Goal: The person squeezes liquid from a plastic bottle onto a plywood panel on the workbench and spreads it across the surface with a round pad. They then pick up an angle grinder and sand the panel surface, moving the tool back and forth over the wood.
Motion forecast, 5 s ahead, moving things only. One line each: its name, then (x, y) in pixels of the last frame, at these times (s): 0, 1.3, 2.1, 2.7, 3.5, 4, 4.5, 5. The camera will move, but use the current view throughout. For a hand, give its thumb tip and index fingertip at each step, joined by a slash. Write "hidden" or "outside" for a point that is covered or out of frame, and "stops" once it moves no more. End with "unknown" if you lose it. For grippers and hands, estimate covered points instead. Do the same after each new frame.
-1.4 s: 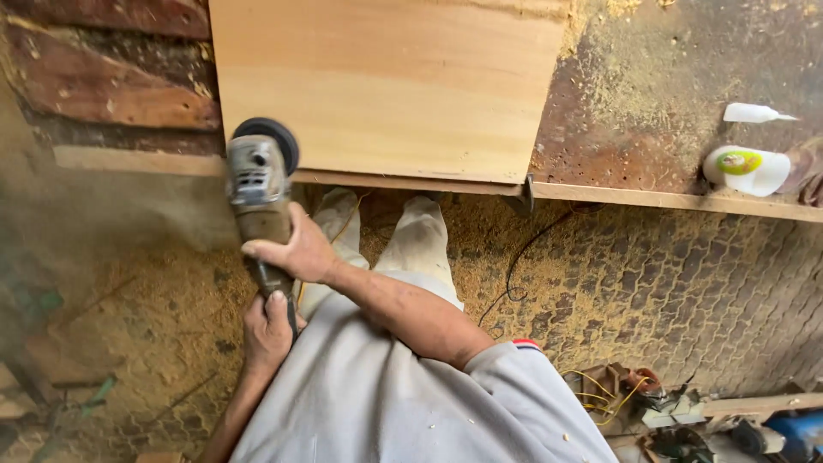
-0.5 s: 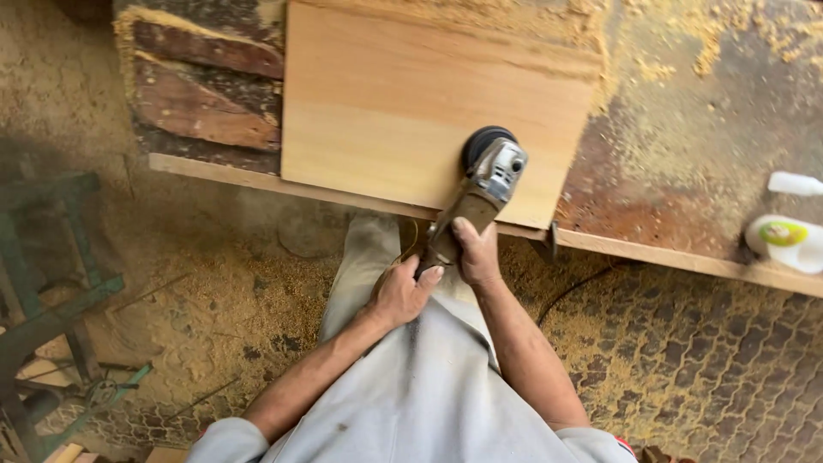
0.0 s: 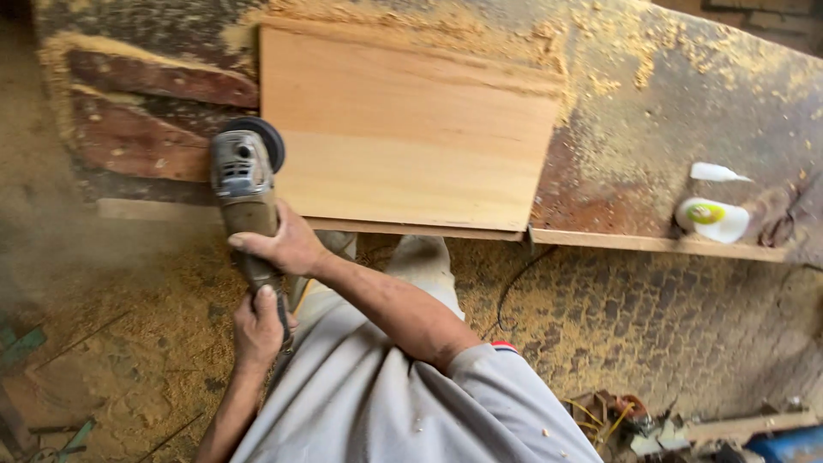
angle grinder with sanding disc: (248, 202) (472, 193) (412, 185) (530, 186) (307, 153) (519, 146) (429, 107) (320, 99)
left hand: (271, 290)/(284, 299) (444, 265)/(423, 271) (403, 265)/(397, 277) (499, 251)/(473, 253) (315, 240)/(320, 253) (497, 217)/(477, 230) (412, 192)/(402, 209) (329, 190)/(335, 209)
right hand: (238, 244)/(251, 212) (457, 215)/(453, 197) (409, 214)/(408, 186) (518, 203)/(508, 188) (295, 186)/(298, 167) (514, 165)/(506, 152) (418, 128)/(408, 125) (308, 125)/(310, 111)

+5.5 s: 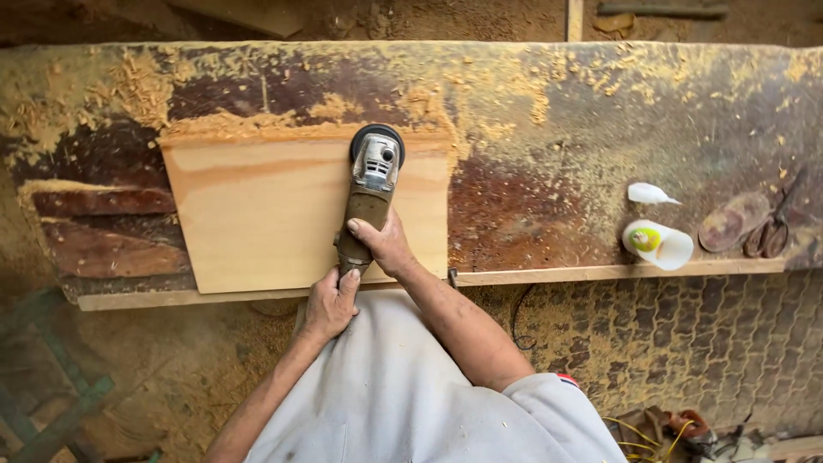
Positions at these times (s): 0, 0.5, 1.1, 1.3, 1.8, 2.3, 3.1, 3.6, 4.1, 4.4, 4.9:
angle grinder with sanding disc: (369, 199) (394, 193) (246, 195) (155, 212) (282, 202) (390, 200) (177, 238) (414, 215) (256, 239) (166, 263) (376, 245)
left hand: (355, 271)/(355, 281) (383, 265)/(384, 275) (255, 273)/(270, 279) (188, 285)/(214, 287) (284, 277)/(297, 287) (365, 275)/(357, 282) (200, 313)/(225, 319) (389, 285)/(381, 293) (260, 312)/(271, 321) (191, 331)/(213, 337) (351, 313)/(349, 318)
right hand: (352, 222)/(358, 203) (382, 217)/(389, 197) (219, 224)/(228, 218) (131, 244)/(151, 222) (263, 230)/(274, 207) (372, 226)/(373, 213) (147, 275)/(166, 248) (396, 237)/(406, 217) (233, 271)/(241, 257) (140, 299)/(162, 270) (359, 268)/(364, 255)

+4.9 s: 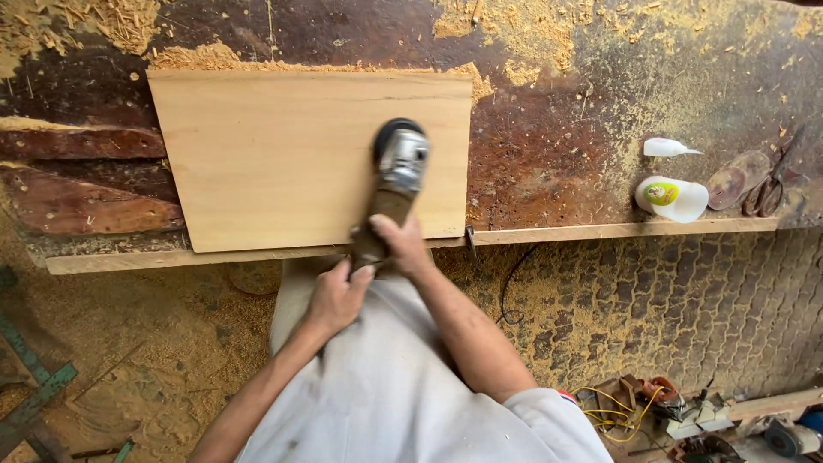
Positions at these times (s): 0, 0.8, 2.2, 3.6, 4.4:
angle grinder with sanding disc: (391, 197) (179, 223) (346, 167) (440, 232) (399, 240)
left hand: (366, 269)/(360, 277) (194, 300)/(218, 307) (327, 245)/(328, 262) (405, 299)/(393, 303) (379, 312)/(371, 312)
right hand: (375, 219)/(376, 208) (146, 257)/(164, 228) (328, 195)/(332, 175) (417, 257)/(413, 244) (382, 268)/(378, 254)

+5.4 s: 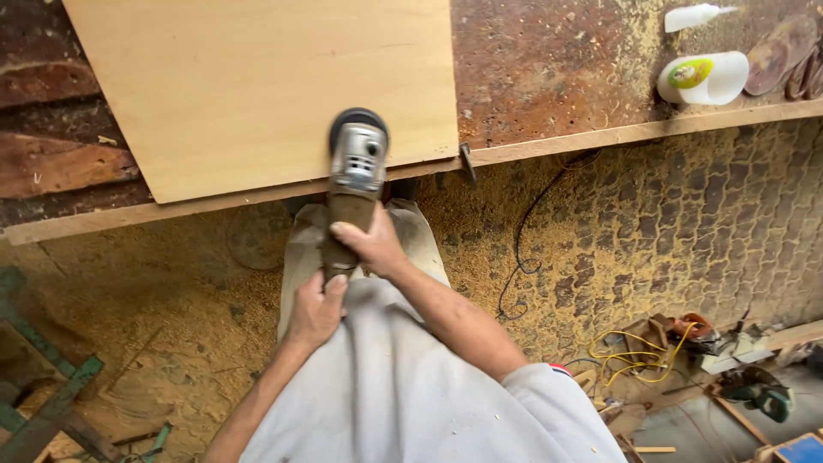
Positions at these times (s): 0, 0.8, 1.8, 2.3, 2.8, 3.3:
angle grinder with sanding disc: (352, 197) (398, 196) (66, 115) (116, 212) (296, 220) (198, 235)
left hand: (334, 279)/(339, 284) (379, 278)/(370, 287) (118, 207)/(168, 220) (171, 294)/(204, 298) (296, 300)/(306, 306) (235, 311)/(256, 310)
right hand: (331, 229)/(342, 203) (381, 226)/(380, 214) (33, 155)/(79, 135) (80, 262)/(116, 218) (276, 257)/(287, 232) (171, 278)/(191, 243)

